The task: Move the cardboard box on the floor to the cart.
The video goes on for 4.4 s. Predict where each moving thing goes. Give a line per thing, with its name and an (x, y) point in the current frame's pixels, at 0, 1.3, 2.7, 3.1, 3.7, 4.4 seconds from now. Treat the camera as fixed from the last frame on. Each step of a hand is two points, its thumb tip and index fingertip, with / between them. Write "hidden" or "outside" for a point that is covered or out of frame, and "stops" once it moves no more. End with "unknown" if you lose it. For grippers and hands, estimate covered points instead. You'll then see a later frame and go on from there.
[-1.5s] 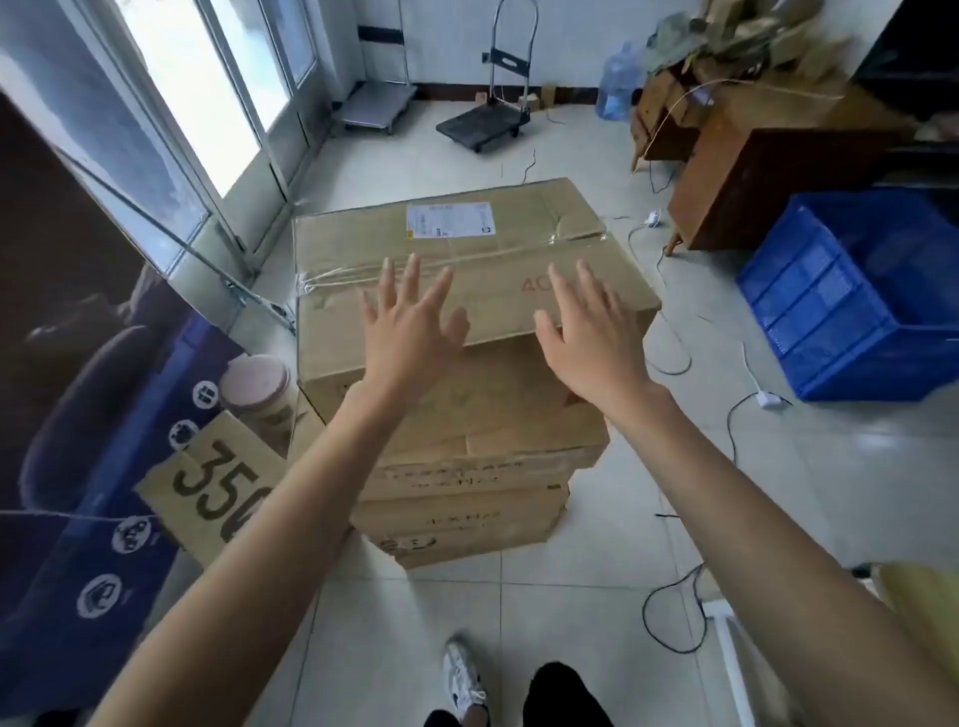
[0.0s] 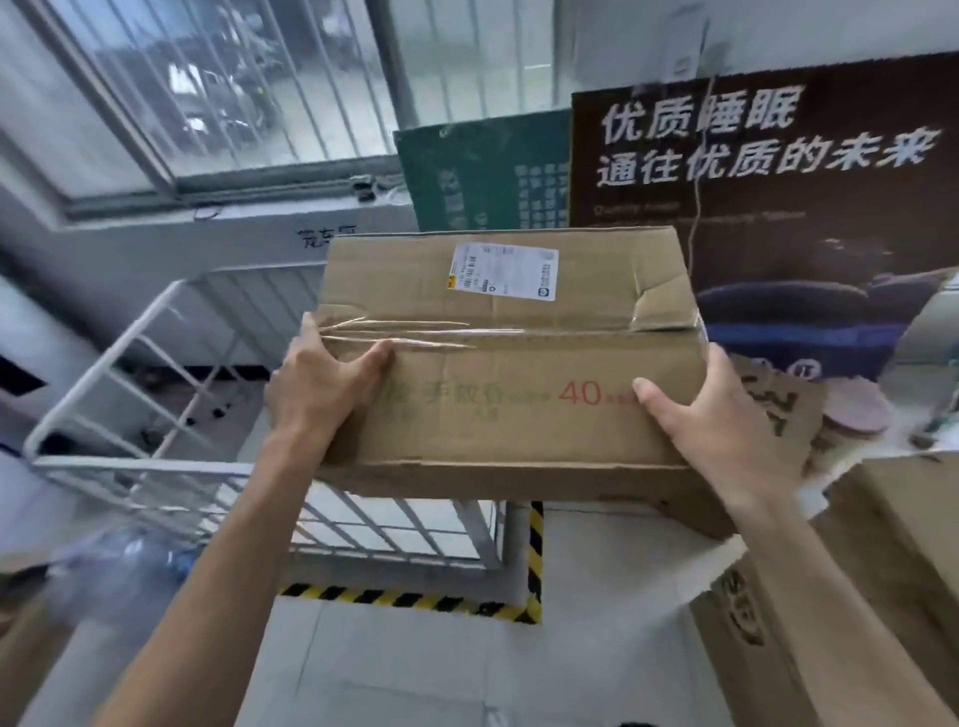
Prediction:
cardboard box with red 40 print: (509, 352) (327, 302) (417, 417) (438, 380) (434, 367) (382, 313)
left hand: (385, 341)/(315, 325) (271, 305)/(241, 297) (389, 461)/(393, 433) (421, 419)/(422, 395) (427, 397)/(429, 380) (394, 335)/(398, 319)
right hand: (638, 381)/(696, 349) (382, 314)/(423, 304) (423, 458)/(445, 434) (454, 416)/(469, 392) (453, 391)/(469, 378) (404, 341)/(432, 328)

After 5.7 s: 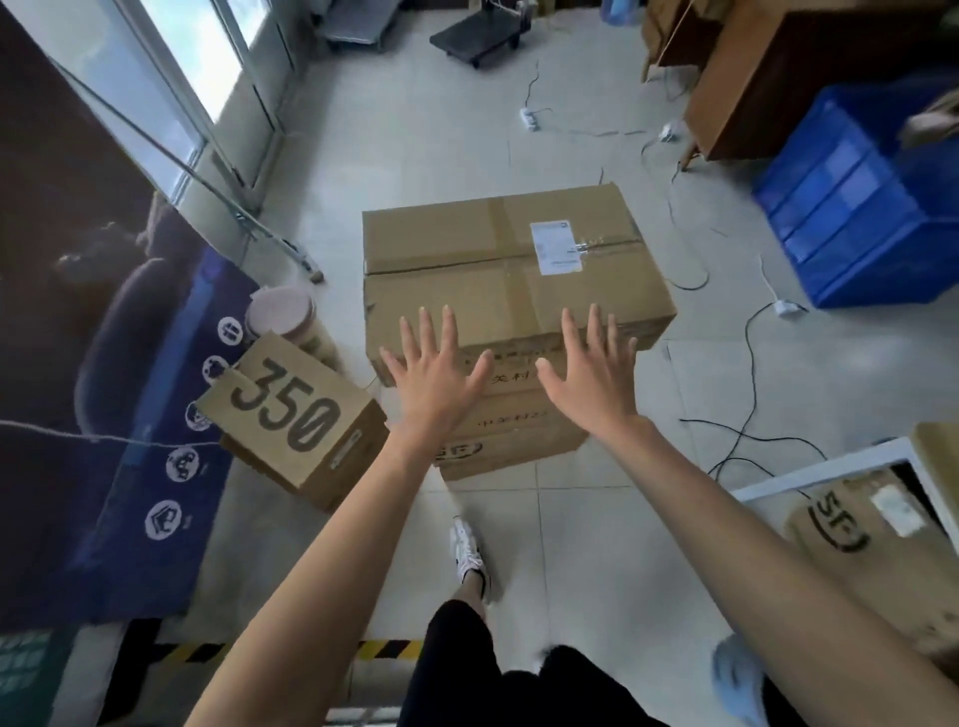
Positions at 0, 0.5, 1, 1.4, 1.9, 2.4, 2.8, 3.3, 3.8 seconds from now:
cardboard box with crossed brown tape: (512, 273) (512, 273) (507, 277) (481, 285) (293, 440) outside outside outside outside
left hand: (489, 351)/(444, 309) (494, 285)/(463, 257) (404, 276)/(357, 291) (373, 293)/(336, 325) (136, 596)/(104, 688) outside unknown
right hand: (543, 358)/(571, 311) (556, 287)/(575, 255) (604, 270)/(648, 253) (578, 252)/(616, 236) (395, 325)/(416, 279) outside/(179, 666) outside outside outside

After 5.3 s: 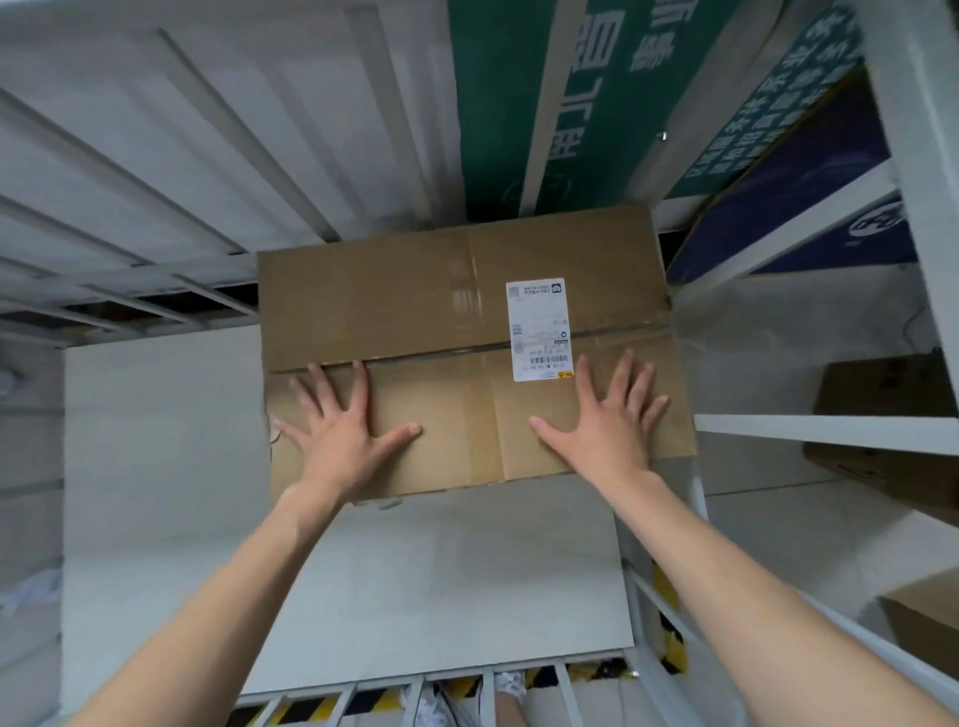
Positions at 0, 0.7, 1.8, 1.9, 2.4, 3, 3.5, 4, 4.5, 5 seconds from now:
cardboard box with crossed brown tape: (472, 352) (496, 299) stops
left hand: (420, 424)/(355, 363) (429, 500)/(386, 401) unknown
right hand: (532, 415)/(588, 353) (551, 518)/(586, 452) unknown

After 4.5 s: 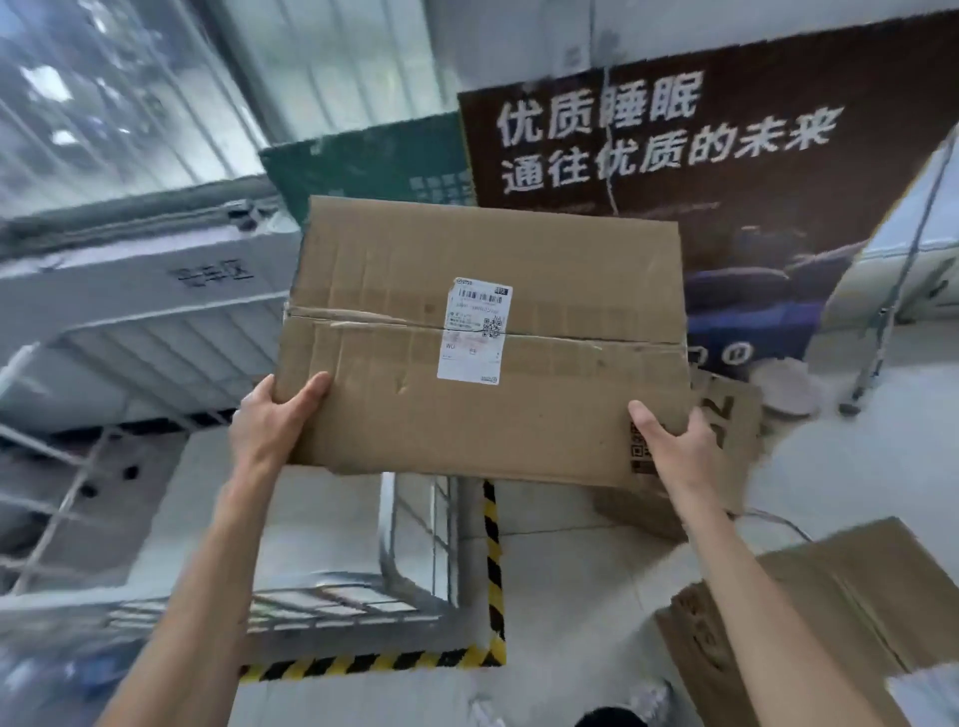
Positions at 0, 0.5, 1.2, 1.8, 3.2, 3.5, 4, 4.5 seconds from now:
cardboard box with red-stamped label: (487, 337) (140, 414) (132, 382) (260, 461) (355, 506) (360, 505) (357, 509) (356, 527)
left hand: (320, 374)/(304, 393) outside outside (170, 470)/(168, 466) (292, 528)/(279, 525) (298, 528)/(285, 522) (293, 543)/(282, 531) (287, 564)/(276, 552)
right hand: (633, 403)/(665, 401) (296, 400)/(335, 396) (226, 381)/(269, 371) (314, 492)/(342, 494) (407, 528)/(433, 521) (415, 528)/(442, 520) (411, 533)/(440, 516) (408, 555)/(440, 537)

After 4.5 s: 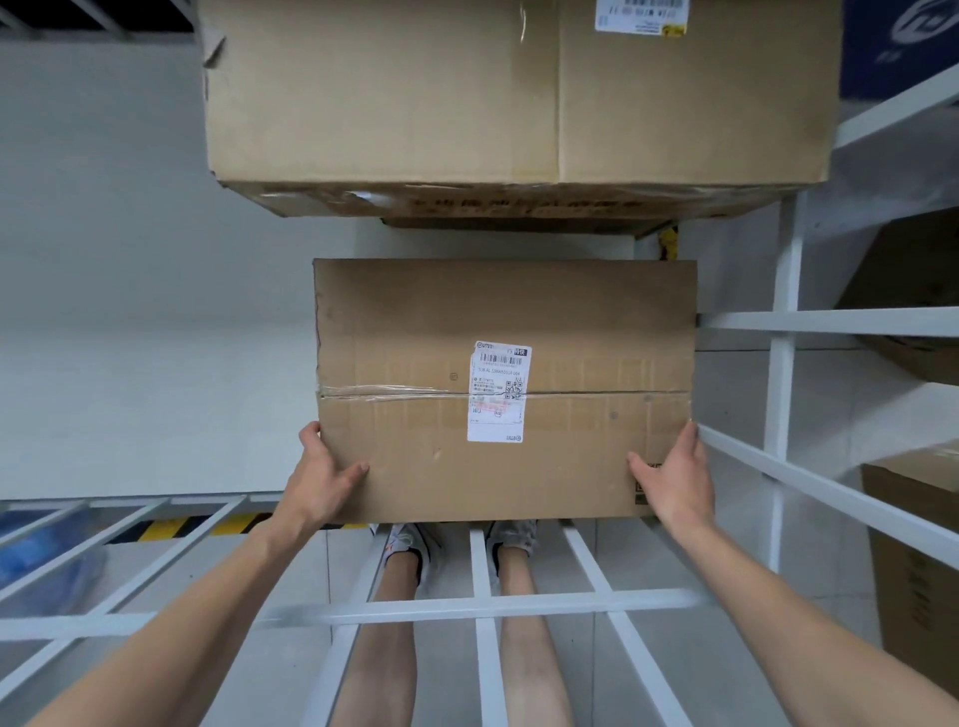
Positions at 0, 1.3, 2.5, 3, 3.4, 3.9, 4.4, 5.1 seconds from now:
cardboard box with red-stamped label: (505, 390) (504, 357) hidden hidden hidden hidden hidden hidden
left hand: (364, 462)/(323, 428) (368, 426)/(337, 385) unknown
right hand: (632, 453)/(698, 423) (628, 423)/(670, 378) unknown

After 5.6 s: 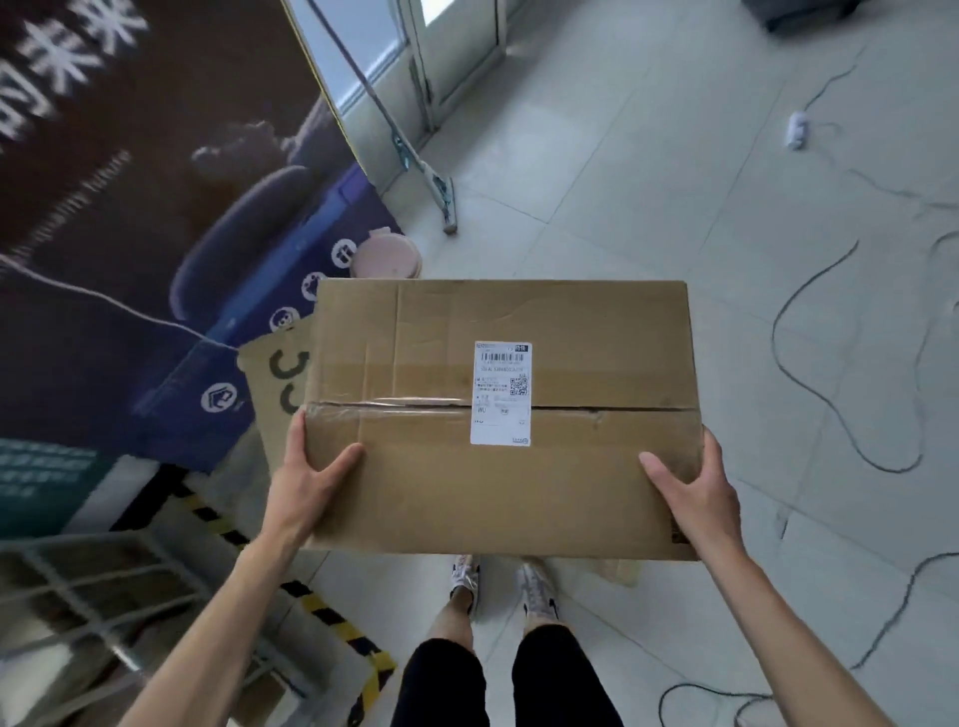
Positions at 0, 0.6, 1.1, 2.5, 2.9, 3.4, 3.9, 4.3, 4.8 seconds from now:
creased cardboard box with clear tape: (502, 415) outside outside outside outside outside outside outside outside
left hand: (362, 444)/(302, 404) outside unknown
right hand: (647, 453)/(696, 427) (167, 670)/(225, 544) outside outside outside outside outside/(134, 710) outside outside

